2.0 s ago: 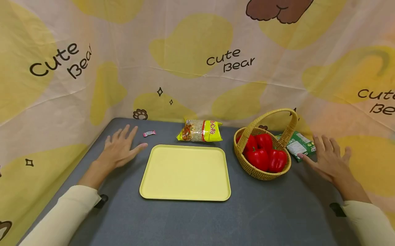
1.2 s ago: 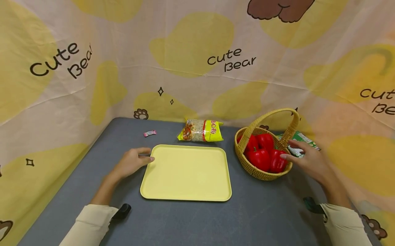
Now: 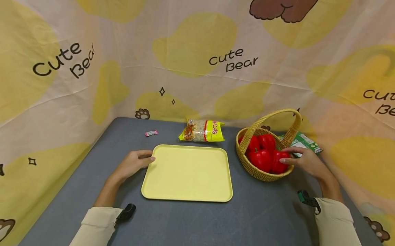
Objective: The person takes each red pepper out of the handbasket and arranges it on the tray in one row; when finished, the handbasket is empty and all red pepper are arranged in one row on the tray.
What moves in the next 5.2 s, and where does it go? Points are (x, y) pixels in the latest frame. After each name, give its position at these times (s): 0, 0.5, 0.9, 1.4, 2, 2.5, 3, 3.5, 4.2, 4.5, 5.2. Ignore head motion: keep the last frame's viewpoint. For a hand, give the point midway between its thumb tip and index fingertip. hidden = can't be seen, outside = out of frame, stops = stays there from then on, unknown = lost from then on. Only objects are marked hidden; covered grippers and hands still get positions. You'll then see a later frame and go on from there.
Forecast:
red bell pepper: (280, 162) (280, 162) (280, 161) (283, 157) (275, 154) (241, 158) (217, 158) (197, 158) (176, 151) (170, 149) (166, 149)
right hand: (279, 156) (279, 156) (279, 156) (284, 151) (276, 150) (241, 155) (215, 156) (196, 157) (173, 149) (168, 147) (162, 146)

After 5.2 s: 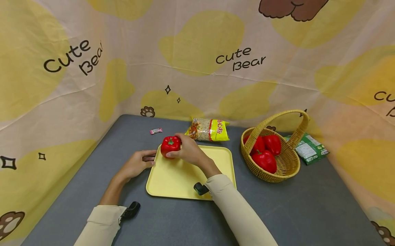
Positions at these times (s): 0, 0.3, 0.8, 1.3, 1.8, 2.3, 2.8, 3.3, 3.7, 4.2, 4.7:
right hand: (168, 144) (167, 145) (166, 145) (170, 144) (188, 146) (221, 152) (254, 153) (269, 150) (270, 152) (265, 154) (264, 155)

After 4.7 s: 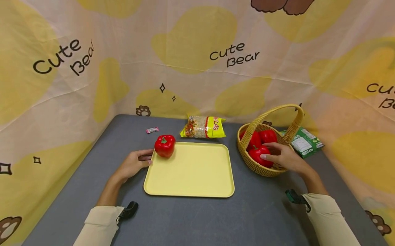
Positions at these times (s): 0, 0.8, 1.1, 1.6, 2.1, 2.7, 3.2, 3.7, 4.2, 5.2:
red bell pepper: (261, 156) (264, 153) (268, 150) (262, 153) (236, 155) (210, 155) (197, 152) (187, 149) (186, 148) (184, 147)
right hand: (261, 151) (266, 148) (270, 146) (262, 151) (235, 155) (208, 153) (195, 151) (186, 147) (184, 144) (183, 145)

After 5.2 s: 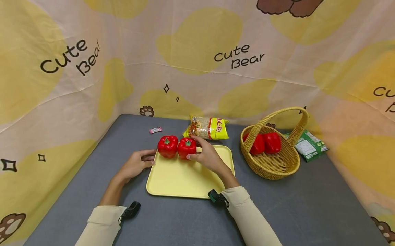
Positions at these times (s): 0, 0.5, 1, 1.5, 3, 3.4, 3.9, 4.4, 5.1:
right hand: (186, 145) (186, 146) (193, 141) (221, 147) (270, 124) (267, 127) (265, 130) (264, 134) (266, 137)

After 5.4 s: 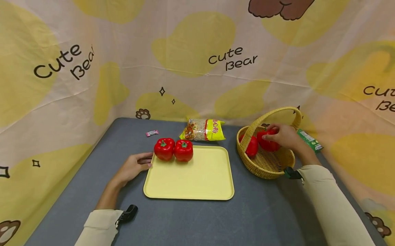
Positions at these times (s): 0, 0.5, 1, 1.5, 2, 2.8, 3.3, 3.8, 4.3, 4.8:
red bell pepper: (268, 140) (268, 138) (275, 142) (260, 150) (226, 149) (207, 149) (204, 151) stops
right hand: (263, 134) (266, 132) (277, 139) (264, 149) (229, 149) (208, 146) (206, 148) stops

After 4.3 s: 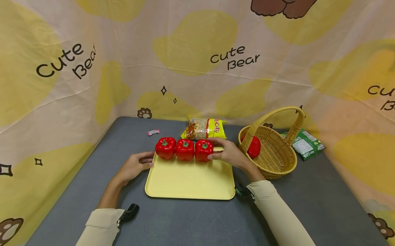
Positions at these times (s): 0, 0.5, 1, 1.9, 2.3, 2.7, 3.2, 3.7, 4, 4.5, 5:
right hand: (204, 148) (205, 148) (211, 147) (255, 146) (262, 137) (263, 131) (259, 134) (253, 140) stops

